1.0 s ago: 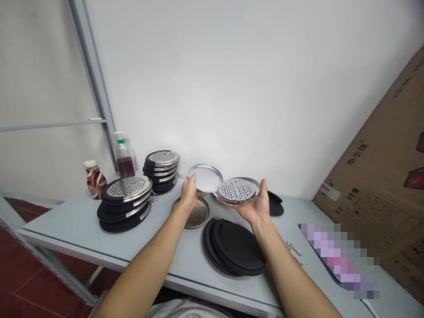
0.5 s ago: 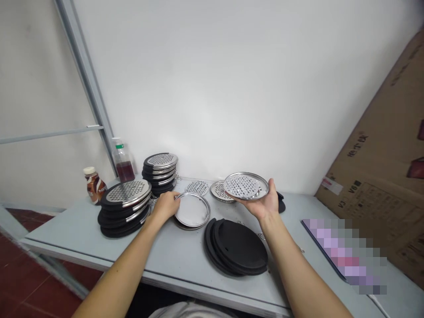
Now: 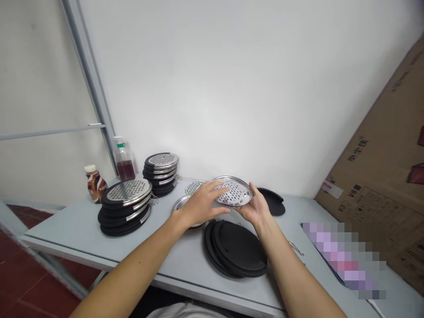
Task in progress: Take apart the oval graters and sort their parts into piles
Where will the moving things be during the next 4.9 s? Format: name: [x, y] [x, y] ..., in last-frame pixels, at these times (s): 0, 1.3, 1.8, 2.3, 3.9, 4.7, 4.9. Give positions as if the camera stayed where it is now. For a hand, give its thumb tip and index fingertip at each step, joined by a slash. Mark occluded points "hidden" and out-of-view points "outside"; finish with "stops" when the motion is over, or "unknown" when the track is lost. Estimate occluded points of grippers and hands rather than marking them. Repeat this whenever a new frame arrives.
flat perforated metal disc: [229, 192] [198, 186] stops
black plastic grater holder: [113, 200] [113, 200] [113, 200] hidden [239, 230] stops
red and gold metal pan: hidden hidden hidden hidden [245, 185] [238, 190] [235, 190]
perforated steel lid: [129, 190] [129, 190] [129, 190] hidden [248, 185] [251, 192] [250, 193]
left hand: [224, 208]/[227, 191] [192, 185]/[191, 183] unknown
right hand: [247, 183]/[233, 180] [236, 193]/[240, 188] [237, 189]/[239, 186] [236, 187]/[237, 185] [243, 180]/[243, 181] [250, 177]/[236, 176] [250, 177]/[237, 176]

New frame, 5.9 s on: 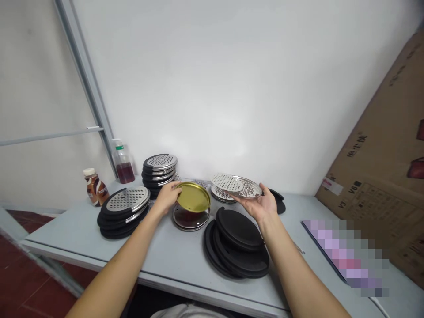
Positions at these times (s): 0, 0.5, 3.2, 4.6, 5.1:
red and gold metal pan: [192, 197] [195, 212] stops
perforated steel lid: [243, 187] [241, 188] hidden [220, 186] [220, 186]
flat perforated metal disc: [227, 183] [224, 185] hidden [199, 184] [199, 184]
black plastic grater holder: [114, 209] [114, 209] [216, 197] hidden hidden
perforated steel lid: [128, 199] [128, 199] [225, 188] hidden [263, 183]
left hand: [184, 189]/[185, 183] [201, 195]/[202, 182] [206, 170]/[206, 167] [265, 204]/[252, 175] [254, 200]/[248, 177]
right hand: [258, 183]/[244, 178] [253, 183]/[241, 177] [236, 187]/[234, 185] unknown

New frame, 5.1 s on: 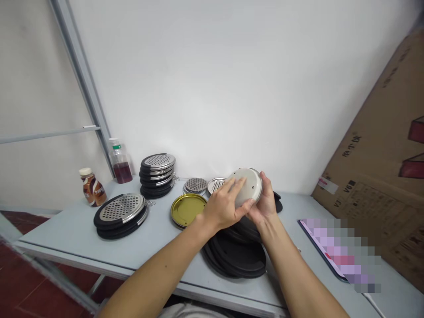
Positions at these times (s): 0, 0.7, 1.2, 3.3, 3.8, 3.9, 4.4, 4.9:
black plastic grater holder: hidden [232, 220] [232, 220] [251, 217] [249, 227] stops
cream metal pan: [245, 187] [204, 185] [185, 189] [189, 209] stops
perforated steel lid: [259, 183] [238, 191] [229, 192] [221, 187] stops
flat perforated metal disc: hidden [226, 194] [214, 195] [196, 183] stops
black plastic grater holder: [108, 217] [108, 217] [108, 217] [108, 217] [108, 217] [108, 221] [144, 200] [224, 201]
perforated steel lid: [123, 206] [123, 206] [123, 206] [123, 206] [123, 206] [121, 209] [155, 188] [237, 194]
left hand: [251, 200]/[245, 177] [194, 173]/[205, 177] [176, 189]/[176, 178] [193, 187]/[192, 180] unknown
right hand: [259, 173]/[246, 172] [256, 175]/[233, 177] [238, 187]/[229, 182] [237, 199]/[241, 197] [229, 213]/[225, 211] [228, 209]/[223, 207] [233, 190]/[229, 196] [247, 188]/[245, 190]

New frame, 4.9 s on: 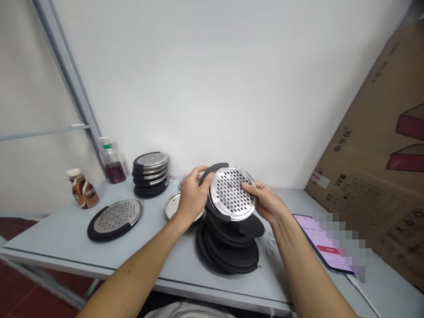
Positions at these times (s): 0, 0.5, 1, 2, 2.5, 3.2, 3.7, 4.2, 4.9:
black plastic grater holder: [218, 199] [235, 222] stops
grey metal pan: hidden [278, 179] [267, 183] [255, 183] [244, 186] [235, 188] [201, 175] [184, 205] [182, 209]
perforated steel lid: [232, 192] [293, 178] [284, 179] [272, 175] [261, 180] [251, 186] [242, 187] [254, 182] [239, 185]
flat perforated metal disc: hidden hidden hidden hidden hidden hidden [233, 189] [249, 182] [235, 186]
left hand: [212, 173]/[211, 169] [219, 199]/[222, 192] [282, 204]/[267, 170] [259, 201]/[255, 176] [246, 194]/[241, 170] [243, 203]/[244, 176] [188, 161]/[196, 161] [173, 194]/[178, 189] [231, 198]/[234, 189]
right hand: [242, 185]/[240, 187] [267, 181]/[268, 180] [269, 180]/[253, 171] [272, 176]/[252, 173] [262, 183]/[244, 179] [252, 186]/[241, 174] [265, 175]/[238, 171] [280, 175]/[255, 172] [255, 177]/[242, 174]

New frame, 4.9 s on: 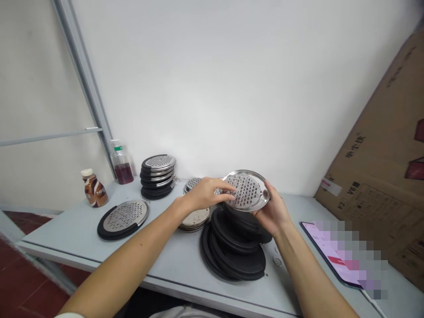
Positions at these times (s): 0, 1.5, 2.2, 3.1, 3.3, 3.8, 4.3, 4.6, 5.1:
black plastic grater holder: [247, 222] [247, 222] [247, 204] [204, 204] [204, 204] [207, 210] [208, 213] [211, 212] [217, 220]
perforated steel lid: [246, 190] [224, 187] stops
flat perforated metal disc: [241, 191] [196, 182] stops
small metal chain with hook: hidden hidden hidden [228, 197] [229, 197] [230, 196] [229, 197] [232, 193] [243, 204]
left hand: [237, 202]/[240, 193] [190, 181]/[188, 180] [237, 223]/[241, 212] [191, 183]/[197, 183] [193, 184]/[199, 184] [202, 197]/[205, 185] [202, 199]/[205, 186] [206, 198]/[207, 186] [209, 201]/[211, 189]

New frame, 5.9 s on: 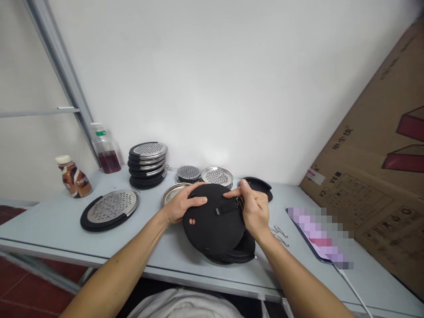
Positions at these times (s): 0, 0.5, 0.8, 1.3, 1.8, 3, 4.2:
black plastic grater holder: [213, 219] [209, 193] [224, 180] [282, 203] [267, 193] [261, 190] [261, 190]
small metal chain with hook: [239, 201] hidden hidden hidden hidden [218, 200] [215, 194]
left hand: [209, 199]/[212, 186] [199, 180]/[199, 169] [224, 184]/[228, 166] [292, 208]/[294, 198] [272, 185]/[269, 178] [222, 201]/[219, 197] [213, 191]/[215, 186]
right hand: [242, 182]/[226, 196] [263, 167]/[257, 186] [272, 167]/[274, 170] [309, 174]/[306, 171] unknown

